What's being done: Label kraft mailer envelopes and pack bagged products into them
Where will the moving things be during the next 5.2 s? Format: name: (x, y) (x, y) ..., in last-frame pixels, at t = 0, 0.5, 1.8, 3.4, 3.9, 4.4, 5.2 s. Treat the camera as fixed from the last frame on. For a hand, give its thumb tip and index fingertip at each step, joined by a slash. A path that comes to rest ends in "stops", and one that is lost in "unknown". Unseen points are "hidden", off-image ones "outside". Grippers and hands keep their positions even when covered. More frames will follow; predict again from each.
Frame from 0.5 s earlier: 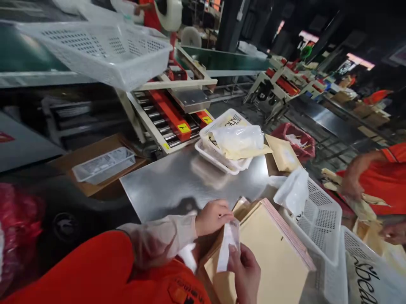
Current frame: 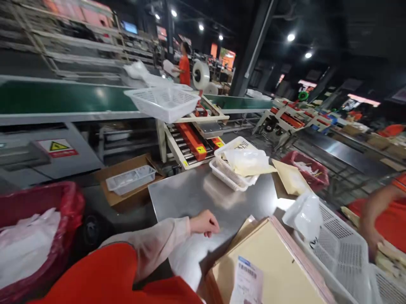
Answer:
left hand: (216, 231)/(215, 233) (184, 101)/(183, 95) outside outside outside outside/(247, 299) outside/(249, 296)

